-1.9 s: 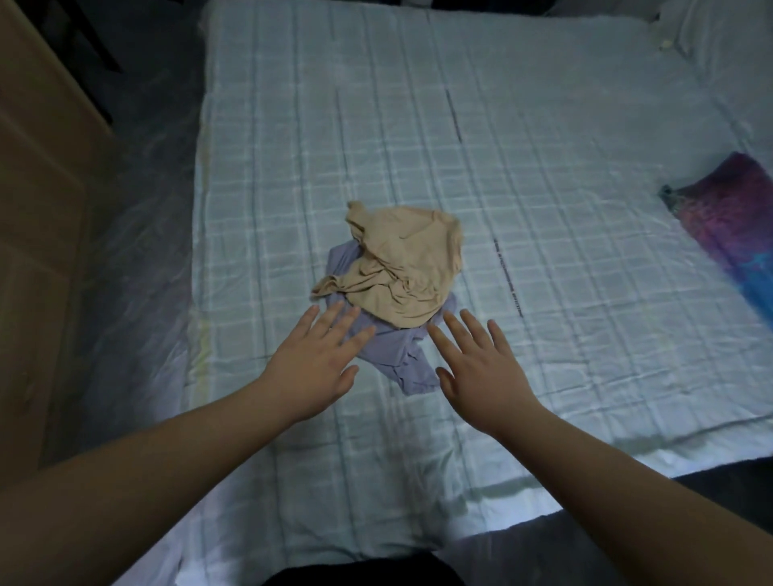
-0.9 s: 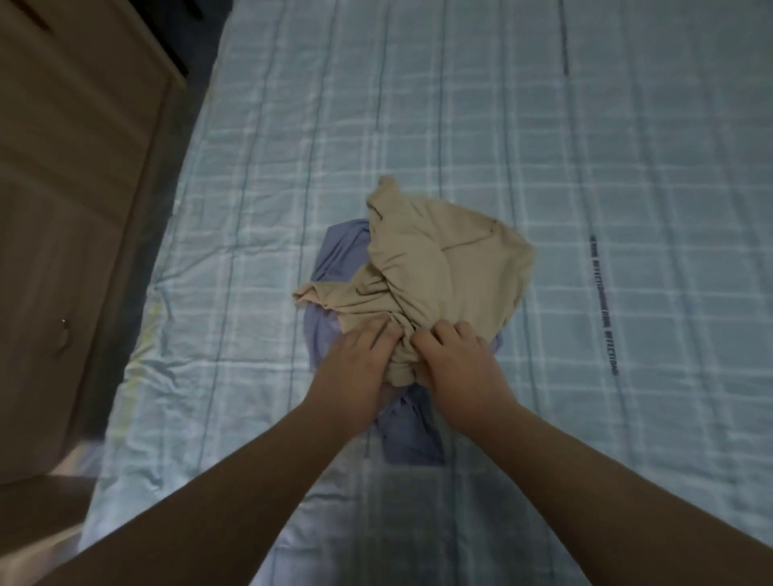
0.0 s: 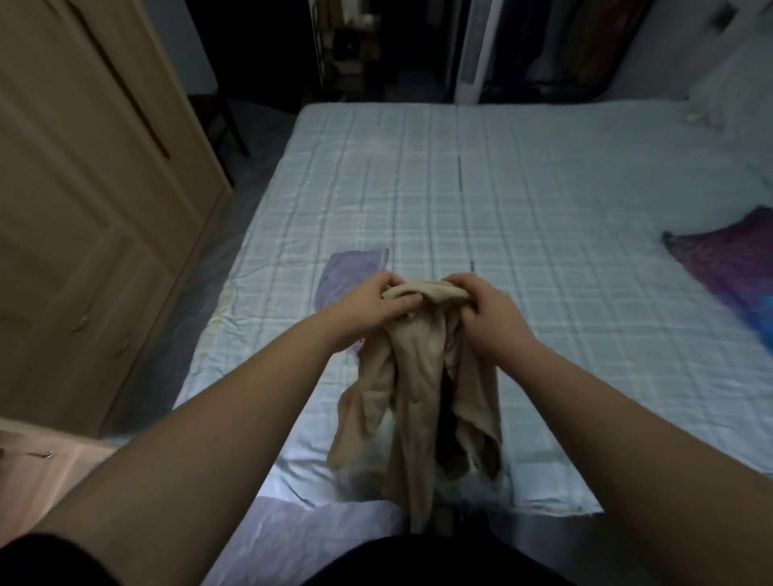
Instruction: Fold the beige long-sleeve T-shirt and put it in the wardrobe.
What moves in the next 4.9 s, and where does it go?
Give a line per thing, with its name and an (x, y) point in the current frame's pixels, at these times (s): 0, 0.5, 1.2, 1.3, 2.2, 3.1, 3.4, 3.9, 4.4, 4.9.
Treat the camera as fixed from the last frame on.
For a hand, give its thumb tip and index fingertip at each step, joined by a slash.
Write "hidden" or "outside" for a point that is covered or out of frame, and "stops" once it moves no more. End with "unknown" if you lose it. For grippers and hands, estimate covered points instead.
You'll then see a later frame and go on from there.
beige long-sleeve T-shirt: (420, 381) (572, 280) (653, 256) (650, 263) (606, 239) (593, 257) (630, 275) (616, 240) (570, 253) (586, 249)
left hand: (421, 299)/(411, 298) (548, 207)/(545, 224) (657, 204)/(705, 153) (656, 221)/(714, 169) (677, 77)/(650, 107) (584, 182)/(546, 156) (667, 205)/(632, 160) (642, 127)/(658, 134) (581, 136)/(587, 142) (467, 143)/(477, 147)
right hand: (461, 303)/(441, 284) (644, 237)/(636, 229) (689, 133)/(666, 147) (687, 125)/(664, 138) (652, 211)/(654, 215) (653, 180)/(644, 179) (651, 170)/(625, 167) (663, 213)/(638, 179) (607, 214)/(604, 211) (745, 126)/(722, 124)

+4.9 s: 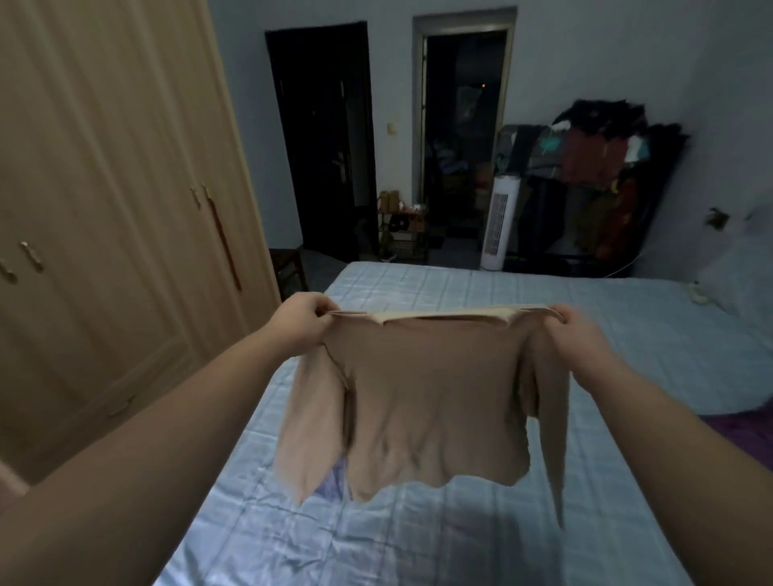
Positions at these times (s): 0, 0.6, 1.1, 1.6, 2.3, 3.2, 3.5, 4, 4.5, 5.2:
beige long-sleeve T-shirt: (429, 396) (445, 478) (468, 495) (475, 458) (473, 468) (468, 498) (468, 498) (472, 504) (517, 480) (540, 465)
left hand: (332, 312)/(341, 315) (306, 328)/(311, 330) (396, 356)/(390, 363) (433, 392)/(427, 396) (429, 401)/(424, 393) outside/(428, 573) outside (488, 569)/(498, 538) (627, 546)/(628, 515) (658, 504)/(645, 487)
right hand: (546, 318)/(533, 316) (647, 386)/(676, 422) (601, 395)/(613, 406) (521, 402)/(530, 414) (526, 416)/(532, 411) outside outside outside (740, 561)/(739, 558) outside

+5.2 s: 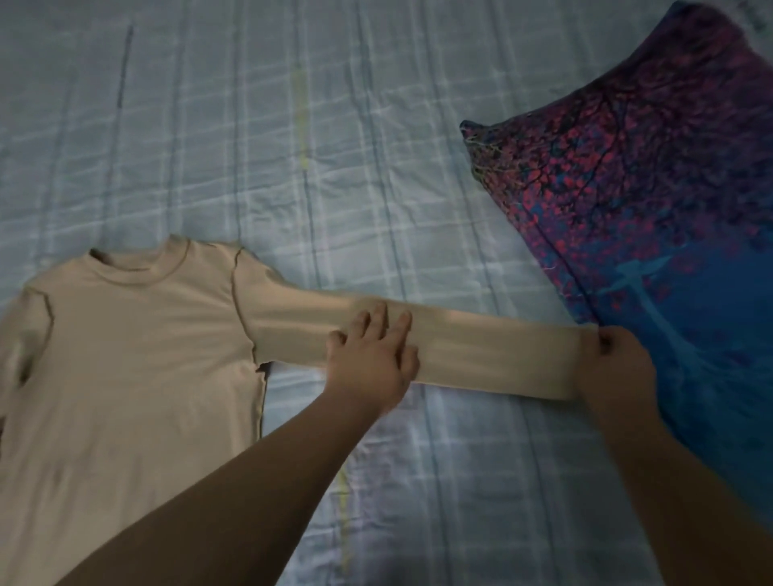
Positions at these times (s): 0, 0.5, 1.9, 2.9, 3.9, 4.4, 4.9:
beige long-sleeve T-shirt: (139, 405) (160, 393) (66, 394) outside outside outside (95, 424)
left hand: (411, 343)/(404, 309) (420, 349)/(406, 303) outside outside outside (51, 291)/(37, 284) (195, 361)/(203, 331)
right hand: (591, 330)/(589, 341) (577, 375)/(576, 384) outside outside outside (102, 426)/(118, 366) (196, 450)/(205, 394)

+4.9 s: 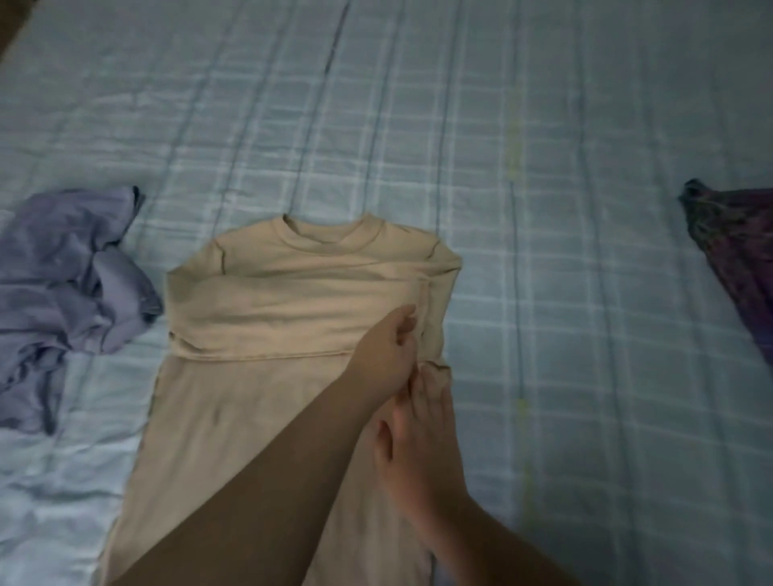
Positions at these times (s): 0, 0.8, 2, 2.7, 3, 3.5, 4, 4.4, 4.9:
beige long-sleeve T-shirt: (296, 375) (282, 425) outside (293, 398) (309, 392) (309, 392) (309, 392) (309, 392) (356, 441)
left hand: (407, 339)/(411, 311) outside/(94, 562) outside (172, 291)/(179, 277) (244, 353)/(253, 321) (247, 369)/(250, 332) (234, 447)/(242, 402) (281, 444)/(299, 400) (456, 377)/(488, 363)
right hand: (386, 430)/(399, 375) outside/(402, 580) outside (455, 310)/(444, 304) (391, 352)/(401, 321) (390, 360)/(407, 325) (383, 463)/(395, 417) (427, 480)/(462, 443) (446, 495)/(459, 490)

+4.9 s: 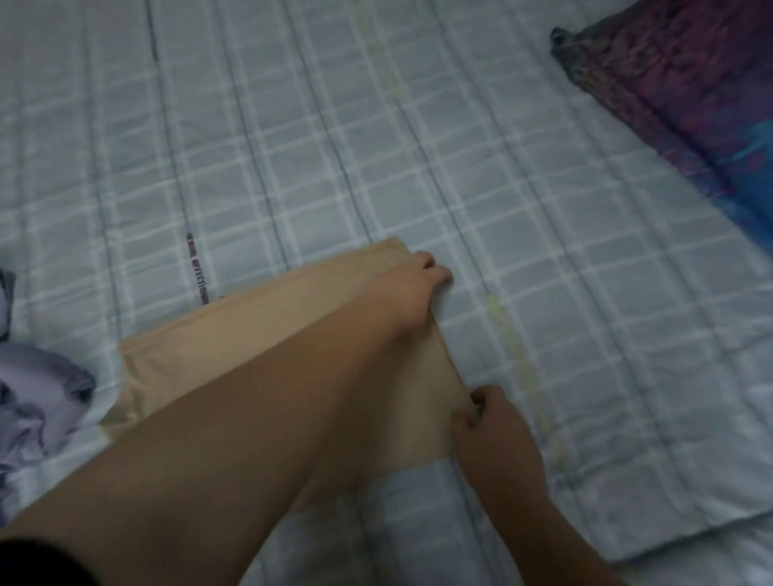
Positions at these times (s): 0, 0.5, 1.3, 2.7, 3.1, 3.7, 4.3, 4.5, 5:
beige long-sleeve T-shirt: (356, 405) (243, 423) (153, 434) (178, 427) (178, 427) (178, 427) (178, 407) (143, 392) (178, 358)
left hand: (422, 302)/(446, 276) (308, 284)/(326, 276) (64, 431)/(96, 397) (173, 383)/(167, 347) (163, 442)/(159, 400) (215, 540)/(187, 449) (148, 483)/(176, 440) (51, 403)/(107, 420) (111, 376)/(122, 378)
right hand: (459, 409)/(468, 399) (364, 470)/(385, 477) (90, 574)/(104, 569) (220, 363)/(221, 319) (243, 413)/(246, 366) (305, 446)/(250, 419) (254, 462)/(224, 405) (224, 392)/(221, 394) (244, 325)/(248, 342)

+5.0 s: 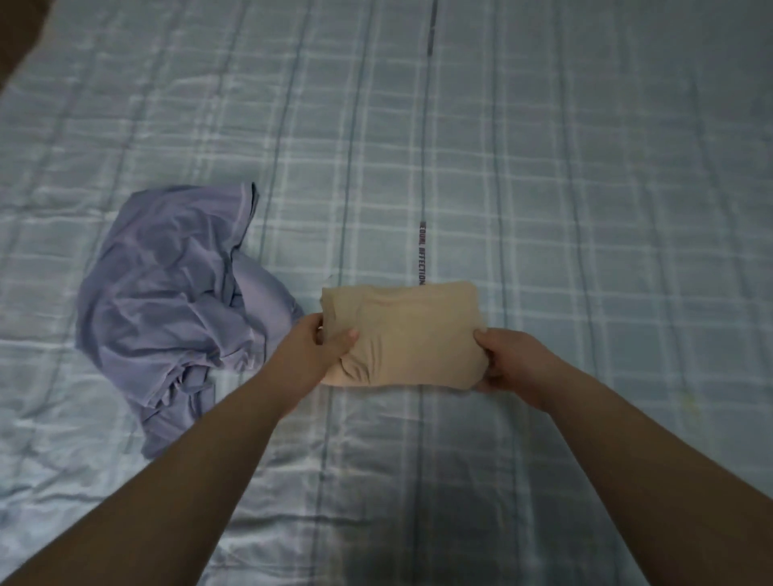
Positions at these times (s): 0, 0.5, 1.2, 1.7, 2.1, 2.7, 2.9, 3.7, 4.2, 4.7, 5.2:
beige long-sleeve T-shirt: (405, 336) (402, 335) (403, 333) (403, 333) (405, 333) (328, 500) hidden hidden hidden hidden hidden
left hand: (362, 331)/(349, 332) (329, 316)/(310, 304) (388, 343)/(366, 301) (370, 337)/(346, 294) (351, 321)/(324, 344) (148, 524)/(198, 451) unknown
right hand: (473, 332)/(466, 347) (483, 331)/(483, 339) (423, 346)/(438, 302) (437, 330)/(451, 297) (464, 327)/(484, 340) (474, 504)/(463, 482) unknown

